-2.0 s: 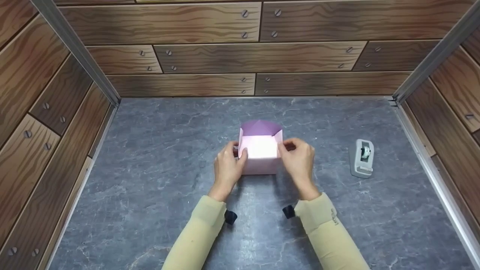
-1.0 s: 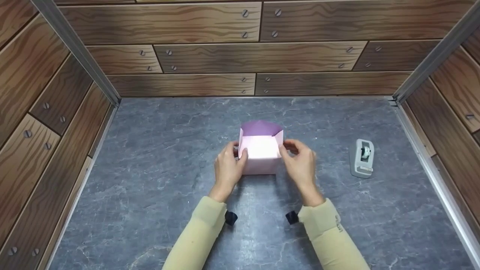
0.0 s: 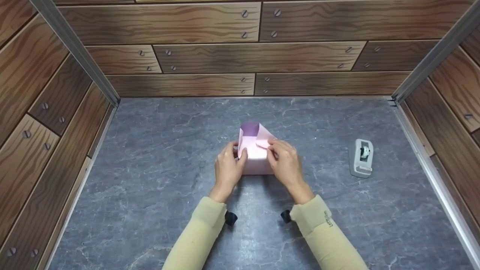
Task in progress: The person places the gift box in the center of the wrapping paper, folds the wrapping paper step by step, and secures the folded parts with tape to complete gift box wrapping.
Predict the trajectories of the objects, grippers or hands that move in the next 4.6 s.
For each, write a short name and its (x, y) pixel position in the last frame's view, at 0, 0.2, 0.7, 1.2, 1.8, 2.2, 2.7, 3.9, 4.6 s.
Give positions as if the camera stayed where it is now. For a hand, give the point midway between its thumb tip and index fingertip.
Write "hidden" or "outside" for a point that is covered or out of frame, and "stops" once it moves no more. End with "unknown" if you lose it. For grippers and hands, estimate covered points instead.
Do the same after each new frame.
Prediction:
right hand: (273, 152) (268, 154) (267, 156) (284, 160) (275, 159) (265, 155) (267, 155) (279, 141) (276, 141)

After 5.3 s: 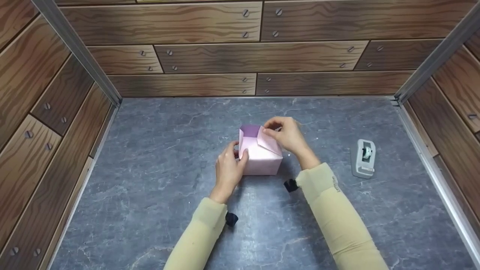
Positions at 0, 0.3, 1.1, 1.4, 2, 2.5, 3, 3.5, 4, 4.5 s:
right hand: (271, 133) (268, 131) (277, 139) (277, 141) (277, 138) (273, 134) (274, 131) (282, 144) stops

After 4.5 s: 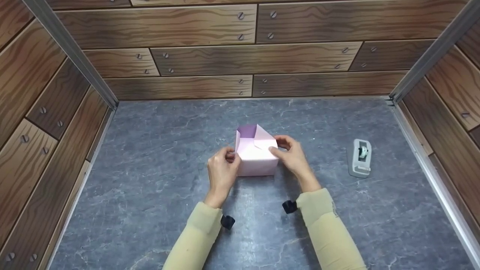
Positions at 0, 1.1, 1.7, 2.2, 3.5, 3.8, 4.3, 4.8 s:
left hand: (243, 155) (243, 146) (243, 138) (244, 136) (258, 155) (261, 155) (249, 162) (252, 163)

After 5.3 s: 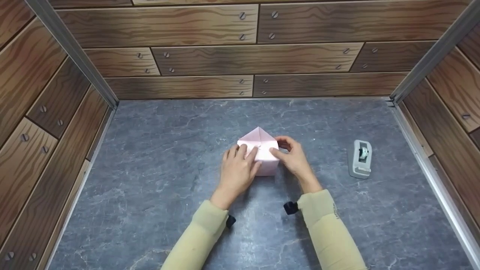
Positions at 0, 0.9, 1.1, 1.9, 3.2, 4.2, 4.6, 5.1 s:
left hand: (265, 157) (255, 166) (254, 168) (248, 142) (253, 142) (257, 140) (260, 137) (263, 137)

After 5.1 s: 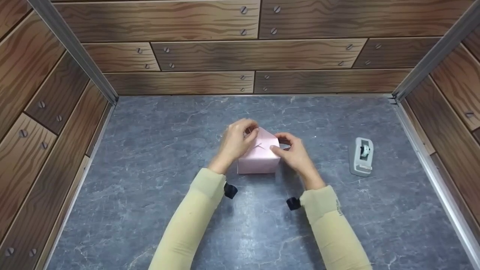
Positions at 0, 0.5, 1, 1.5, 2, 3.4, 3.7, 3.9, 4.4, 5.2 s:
left hand: (264, 134) (265, 143) (265, 154) (264, 158) (258, 158) stops
right hand: (279, 145) (278, 149) (278, 154) (272, 155) (272, 155) (299, 156) (338, 158) (358, 159) (373, 166) (370, 165)

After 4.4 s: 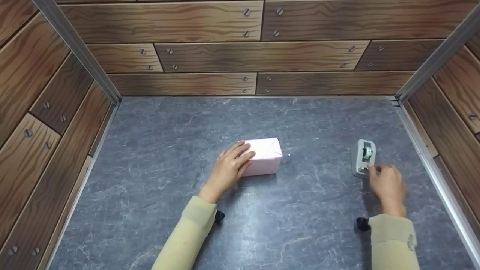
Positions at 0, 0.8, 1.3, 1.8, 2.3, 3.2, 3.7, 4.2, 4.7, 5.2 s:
piece of clear tape: hidden (365, 165) (365, 165) (366, 166) (367, 167) (366, 175) (367, 175) (366, 175) (367, 182) (325, 174)

